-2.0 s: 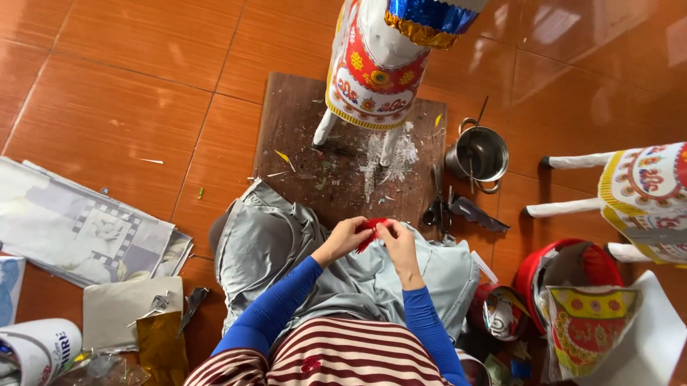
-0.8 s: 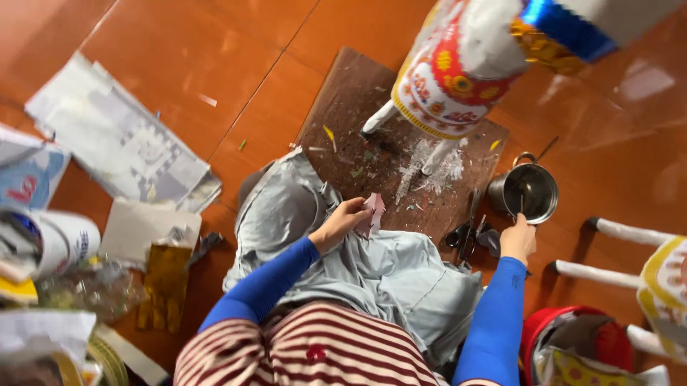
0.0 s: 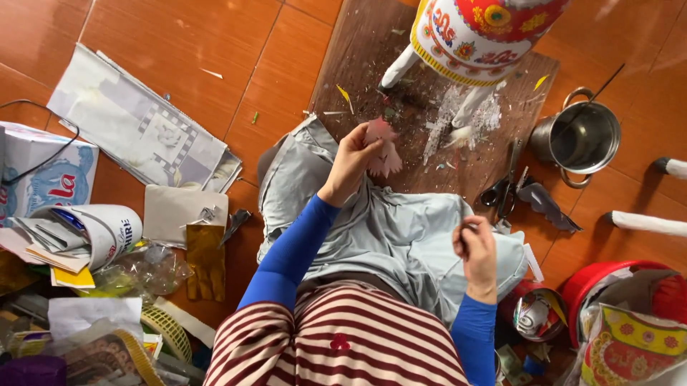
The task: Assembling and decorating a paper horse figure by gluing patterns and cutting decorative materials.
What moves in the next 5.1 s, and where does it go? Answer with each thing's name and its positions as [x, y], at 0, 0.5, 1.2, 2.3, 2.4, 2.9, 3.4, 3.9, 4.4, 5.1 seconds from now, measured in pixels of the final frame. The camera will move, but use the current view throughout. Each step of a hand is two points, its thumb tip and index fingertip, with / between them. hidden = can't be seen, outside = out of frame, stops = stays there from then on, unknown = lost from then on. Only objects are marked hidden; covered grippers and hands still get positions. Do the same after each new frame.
red jagged paper cutout with pale back: [382, 147] [378, 153] [378, 143] [372, 144] [373, 145] [369, 137] [363, 128] [364, 128] [365, 126] [351, 118]
wooden glue brush: [464, 238] [400, 168] [394, 178] [409, 170] [398, 173] [399, 171] [407, 166] [403, 174] [400, 181] [404, 182]
left hand: [381, 140]/[387, 127] [377, 154]/[376, 125] [353, 129]/[377, 123] [361, 140]/[364, 119] [362, 140]/[369, 124] [356, 132]/[366, 115] [350, 122]/[363, 117] [354, 126]/[366, 119] [353, 125]/[364, 117] [343, 119]/[353, 109]
right hand: [466, 229]/[464, 218] [424, 212]/[421, 199] [422, 219]/[417, 207] [427, 214]/[423, 201] [423, 212]/[418, 199] [419, 210]/[417, 196] [424, 208]/[423, 194] [421, 211]/[425, 199] [416, 215]/[418, 204] [418, 221]/[419, 209]

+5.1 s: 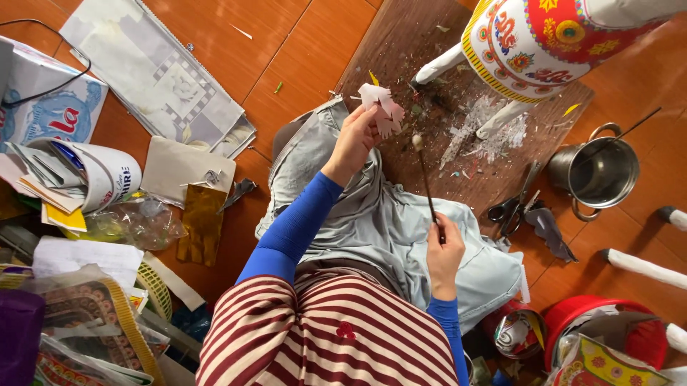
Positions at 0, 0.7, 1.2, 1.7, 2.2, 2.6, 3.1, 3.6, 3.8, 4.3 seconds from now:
red jagged paper cutout with pale back: [382, 108] [402, 117] [402, 136] [406, 148] [434, 164] [408, 171] [391, 165] [398, 169] [399, 170] [426, 210]
wooden glue brush: [426, 182] [420, 169] [423, 161] [585, 192] [592, 209] [611, 251] stops
left hand: [374, 108]/[386, 99] [398, 122]/[408, 111] [400, 150]/[405, 110] [402, 157]/[410, 117] [418, 180]/[435, 138] [399, 182]/[413, 148] [385, 173]/[393, 142] [391, 177]/[403, 148] [393, 178]/[405, 151] [415, 212]/[443, 175]
right hand: [431, 224]/[434, 212] [436, 210]/[437, 198] [442, 204]/[442, 192] [573, 222]/[576, 213] [535, 187]/[533, 184] outside outside outside outside/[488, 377] [446, 199]/[434, 174]

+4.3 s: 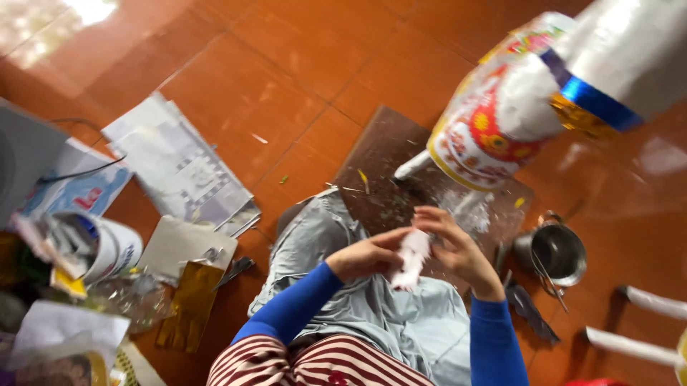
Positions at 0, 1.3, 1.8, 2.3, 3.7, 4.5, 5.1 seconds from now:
red jagged paper cutout with pale back: [411, 258] [525, 276] [585, 174] [659, 49] [664, 47] [619, 60] [619, 60]
left hand: [401, 262]/[422, 230] [410, 212]/[426, 200] [441, 141]/[460, 108] [545, 88]/[644, 73] [546, 104]/[615, 86] [514, 78]/[576, 51] [480, 108]/[539, 85]
right hand: [427, 248]/[416, 226] [562, 262]/[567, 260] unknown

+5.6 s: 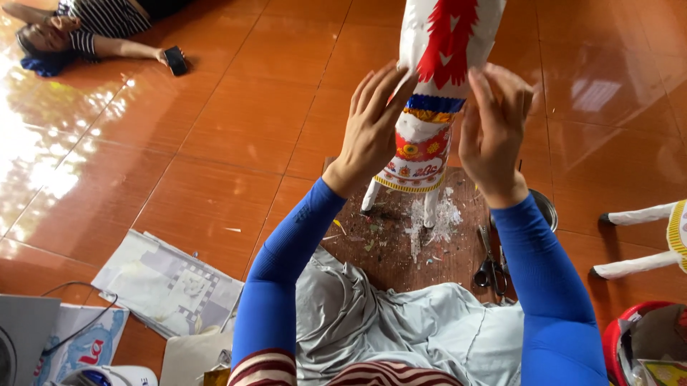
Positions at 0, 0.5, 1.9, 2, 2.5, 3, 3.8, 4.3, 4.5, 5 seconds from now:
left hand: [387, 111]/[418, 77] [398, 101]/[428, 71] [293, 199]/[289, 183] [292, 196]/[288, 181] [258, 90]/[229, 60] [322, 208]/[319, 190] [351, 244]/[353, 230] [355, 257]/[360, 242] [348, 255]/[353, 241] [364, 246]/[370, 235]
right hand: [467, 107]/[463, 81] [444, 65]/[451, 17] [467, 349]/[379, 335] [470, 343]/[381, 332] [400, 335]/[309, 355] outside [503, 284]/[506, 277] [447, 237]/[451, 227] [454, 211]/[475, 193] [504, 250]/[510, 248]

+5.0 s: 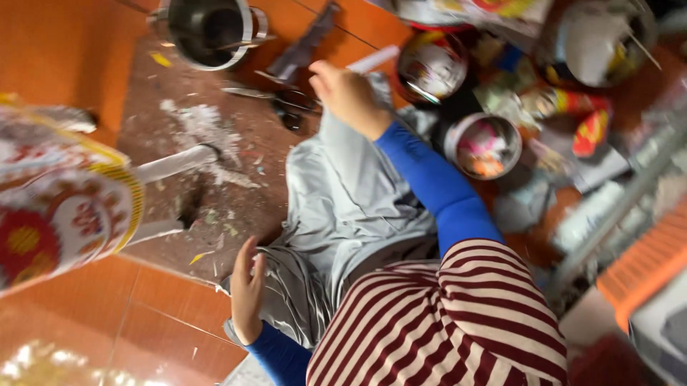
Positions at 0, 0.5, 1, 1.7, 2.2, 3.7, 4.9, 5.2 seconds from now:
left hand: [261, 254]/[253, 237] [276, 234]/[272, 216] stops
right hand: [315, 80]/[315, 71] [505, 144]/[505, 144] [439, 103]/[437, 96] [491, 143]/[493, 137] [482, 156]/[486, 145] [490, 162]/[481, 147] [492, 155]/[491, 152] [491, 162]/[491, 154]

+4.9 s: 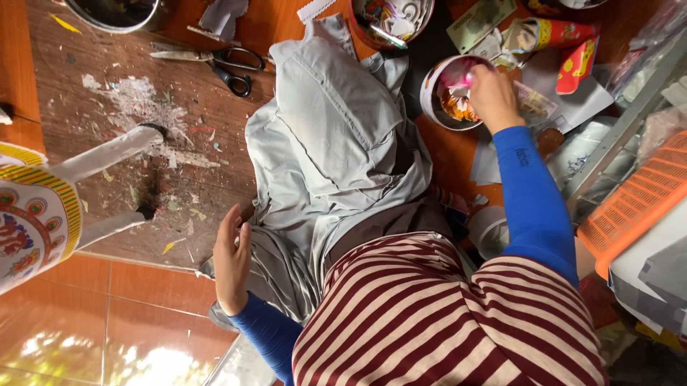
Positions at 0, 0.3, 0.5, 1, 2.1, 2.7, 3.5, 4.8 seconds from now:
left hand: [246, 223]/[237, 205] [246, 222]/[237, 205] [247, 222]/[238, 205] [239, 225]/[234, 209] [205, 248]/[207, 237] [239, 237]/[248, 224] [272, 230]/[278, 219] [273, 228]/[282, 219]
right hand: [474, 79]/[472, 75] [474, 87]/[473, 77] [470, 92]/[475, 86] [468, 73]/[469, 69] [449, 148]/[446, 136] [434, 53]/[435, 57] outside outside

